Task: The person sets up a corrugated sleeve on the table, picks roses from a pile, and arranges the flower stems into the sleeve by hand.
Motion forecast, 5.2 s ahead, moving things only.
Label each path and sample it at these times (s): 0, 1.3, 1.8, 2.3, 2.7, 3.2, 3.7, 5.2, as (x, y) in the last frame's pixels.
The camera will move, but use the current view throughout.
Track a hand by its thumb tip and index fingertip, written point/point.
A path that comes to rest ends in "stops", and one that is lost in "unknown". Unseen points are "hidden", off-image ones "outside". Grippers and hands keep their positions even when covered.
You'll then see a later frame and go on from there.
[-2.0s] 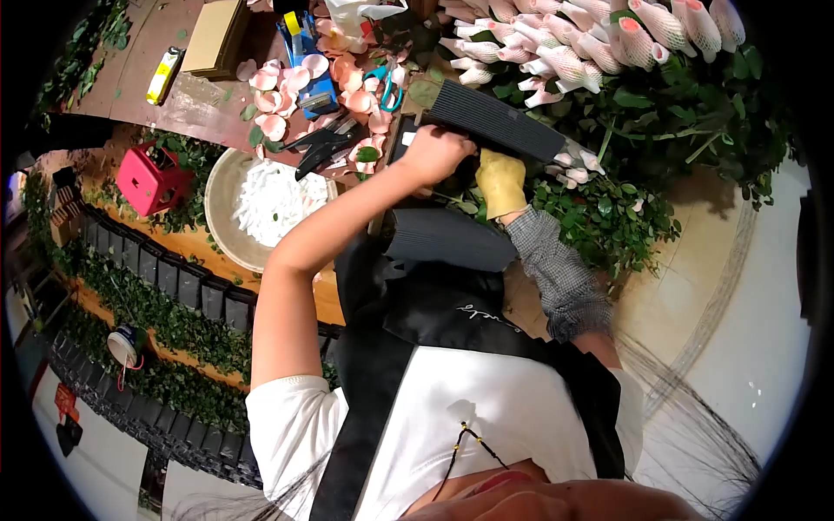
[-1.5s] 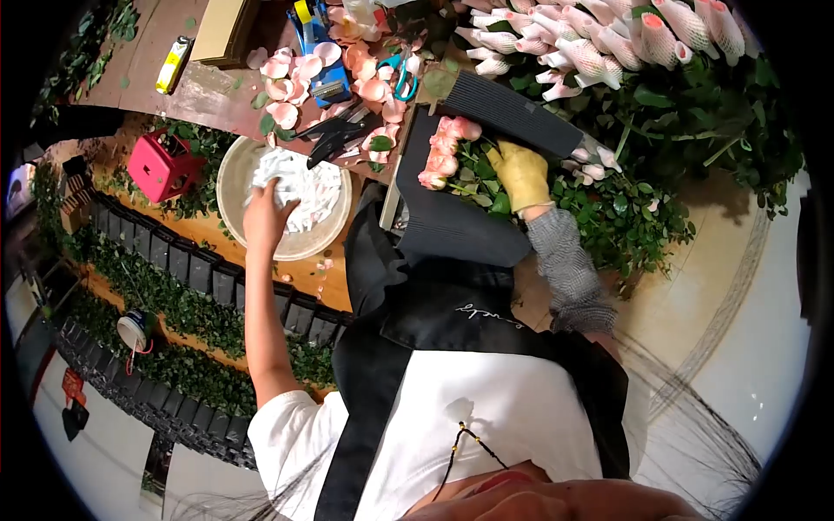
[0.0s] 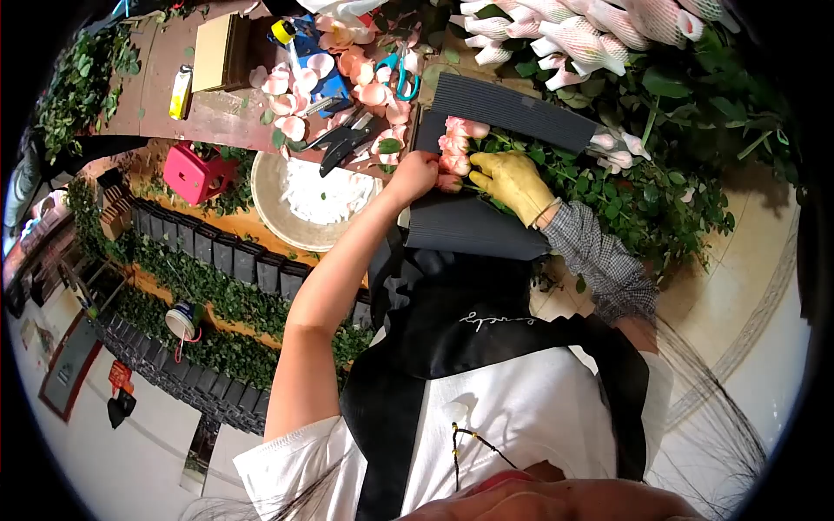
pink rose: (450, 182) (459, 160) stops
left hand: (433, 166)/(441, 164) (450, 171)/(447, 150) (450, 171)/(457, 153) (446, 176)/(444, 165) (413, 156)/(415, 150) (445, 169)/(443, 163) (456, 167)/(449, 166) (444, 167)/(440, 154)
right hand: (472, 175)/(475, 162) (473, 174)/(484, 169) stops

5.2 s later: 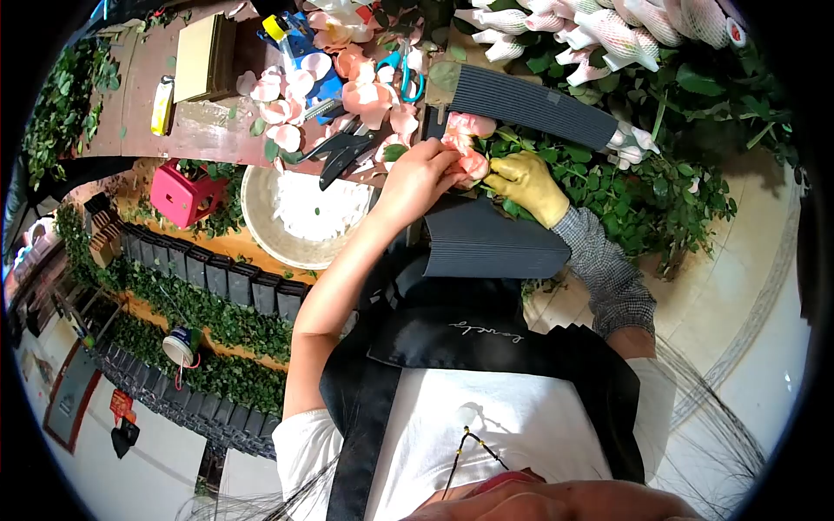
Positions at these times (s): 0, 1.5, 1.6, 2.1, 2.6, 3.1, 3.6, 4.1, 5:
pink rose: (472, 167) hidden hidden (455, 193) (455, 193) (455, 193) hidden hidden hidden
pink rose: (474, 126) (474, 126) (474, 126) (474, 126) (467, 128) (457, 129) (455, 124) (455, 124) hidden
left hand: (460, 173)/(455, 158) (461, 195)/(464, 170) (458, 193)/(461, 168) (456, 175)/(457, 163) (462, 143)/(448, 124) (458, 148)/(444, 125) (468, 164)/(473, 176) (469, 166)/(467, 172) (442, 180)/(461, 167)
right hand: (489, 178)/(504, 177) (490, 171)/(489, 161) (503, 173)/(506, 164) (488, 154)/(485, 137) (501, 163)/(496, 143) (473, 148)/(478, 131) (475, 156)/(474, 125) (463, 65)/outside (582, 194)/(581, 193)

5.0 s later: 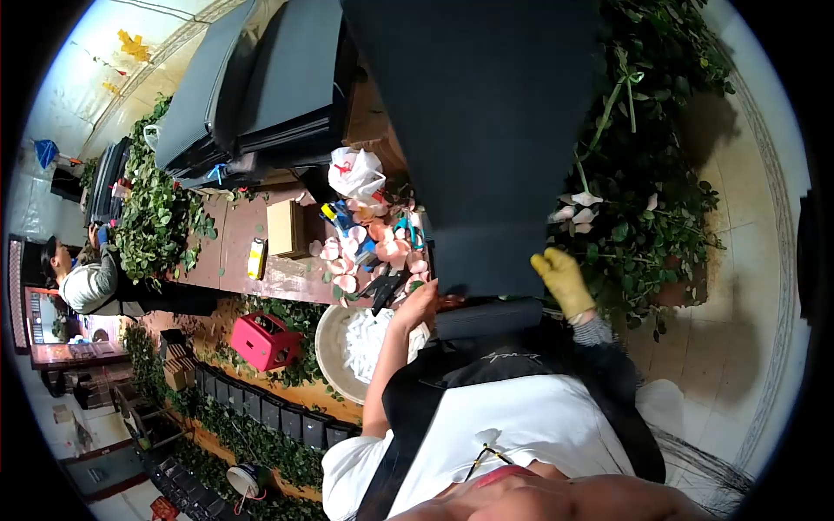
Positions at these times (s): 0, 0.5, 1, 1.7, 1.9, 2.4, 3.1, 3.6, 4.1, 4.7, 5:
black wrapping sheet: (482, 156) (472, 230) (475, 257) (483, 245) stops
small brown cardboard piece: hidden hidden hidden (282, 219) (267, 223) (456, 273) (453, 271) (451, 269) (455, 272) (462, 273) (461, 275)
long-stemmed pink rose: hidden hidden hidden hidden hidden (653, 203) (653, 203) (653, 203) (674, 219) (518, 250) (527, 249)
left hand: (436, 282)/(455, 276) (450, 293)/(429, 301) (478, 238)/(469, 219) (294, 234)/(267, 225) (283, 235)/(253, 228) (454, 269)/(442, 276) (458, 281)/(456, 263) (453, 281)/(448, 273) (464, 279)/(455, 276) (467, 273)/(463, 280) (464, 271)/(464, 277)
right hand: (533, 259)/(538, 260) (476, 288)/(457, 259) (477, 289)/(456, 256) (474, 289)/(452, 257) (474, 289)/(452, 257) (483, 277)/(481, 268) (483, 280)/(466, 262) (555, 235)/(549, 207) (689, 201)/(686, 194) (601, 218)/(600, 196) (642, 232)/(638, 227)

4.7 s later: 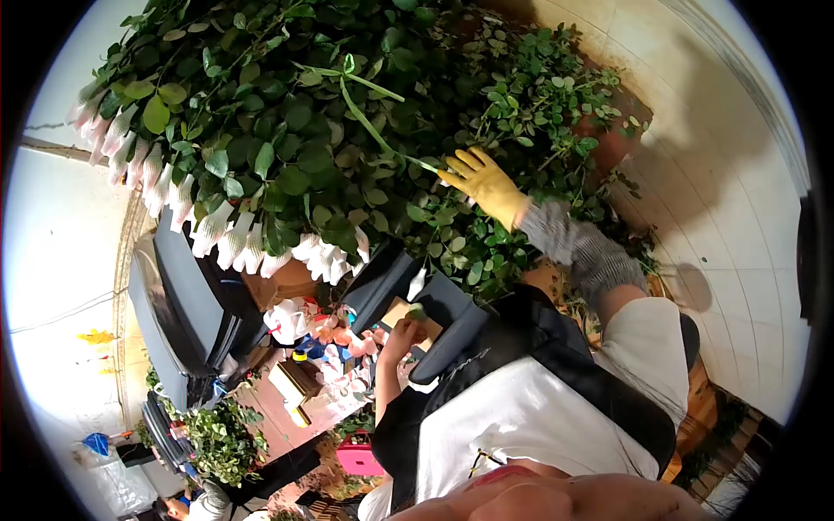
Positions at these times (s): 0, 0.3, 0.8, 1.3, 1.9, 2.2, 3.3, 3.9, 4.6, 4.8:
long-stemmed pink rose: (417, 284) (389, 307) hidden hidden hidden hidden hidden hidden hidden hidden
long-stemmed pink rose: hidden hidden hidden hidden hidden hidden (295, 166) (295, 166) (391, 315) (410, 302)
left hand: (415, 319)/(419, 324) (412, 319)/(419, 320) (433, 338)/(429, 329) (433, 337)/(427, 324) (434, 335)/(428, 326) (434, 336)/(428, 327) (431, 334)/(430, 332) (423, 334)/(418, 320) stops
right hand: (465, 184)/(444, 171) (483, 179)/(474, 180) (447, 230)/(430, 208) (306, 72)/(286, 72) (240, 44)/(217, 25) (255, 66)/(240, 55) (487, 252)/(483, 254) (333, 95)/(288, 68) (430, 269)/(413, 270) (453, 279)/(448, 278)

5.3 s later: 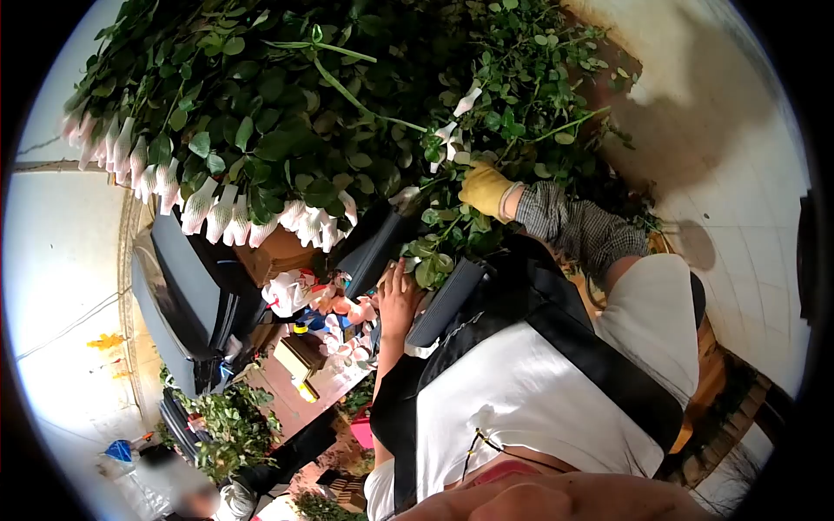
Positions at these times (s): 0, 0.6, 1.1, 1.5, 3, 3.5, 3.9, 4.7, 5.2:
long-stemmed pink rose: hidden hidden (361, 190) (408, 336) hidden hidden hidden hidden hidden
right hand: (475, 200)/(466, 197) (448, 206)/(441, 188) (458, 174)/(444, 158) (444, 248)/(432, 249) (446, 198)/(445, 200) (468, 212)/(458, 212) (258, 100)/(226, 85) (342, 94)/(339, 99) (198, 32)/(178, 29)

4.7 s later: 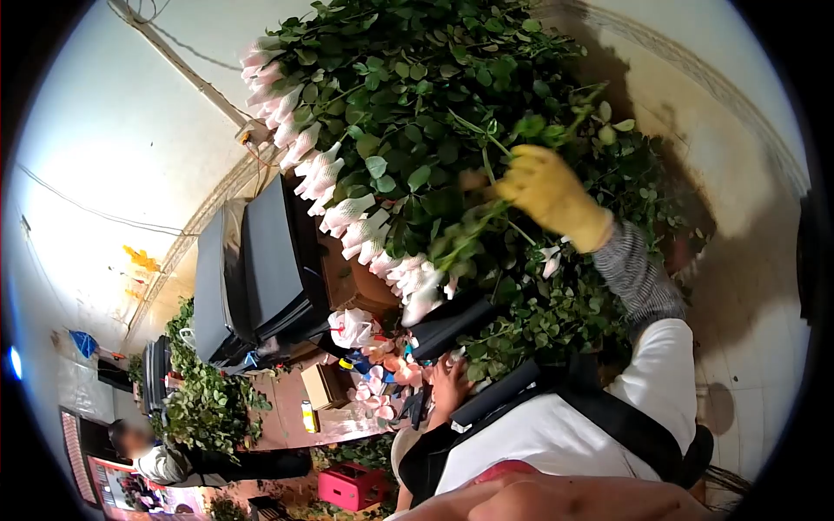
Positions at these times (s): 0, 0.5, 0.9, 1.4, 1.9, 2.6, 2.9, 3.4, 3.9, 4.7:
long-stemmed pink rose: hidden hidden (339, 207) (417, 355) (445, 355) stops
white foam net sleeve: hidden hidden hidden hidden hidden hidden hidden (460, 377) (460, 377) (412, 408)
left hand: (471, 381)/(464, 357) (471, 382)/(463, 357) (472, 381)/(464, 356) (473, 379)/(461, 355) (470, 380)/(462, 360) (450, 379)/(439, 371) (466, 391)/(460, 394) (427, 391)/(429, 398) (434, 383)/(439, 384) (422, 400)/(424, 402)
right hand: (515, 189)/(510, 191) (404, 70)/(389, 55) (439, 123)/(420, 113) (531, 292)/(529, 290) (531, 324)/(526, 319) (533, 336)/(525, 321) (500, 376)/(496, 370) (473, 376)/(473, 367) (490, 366)/(485, 362) (468, 366)/(468, 358)

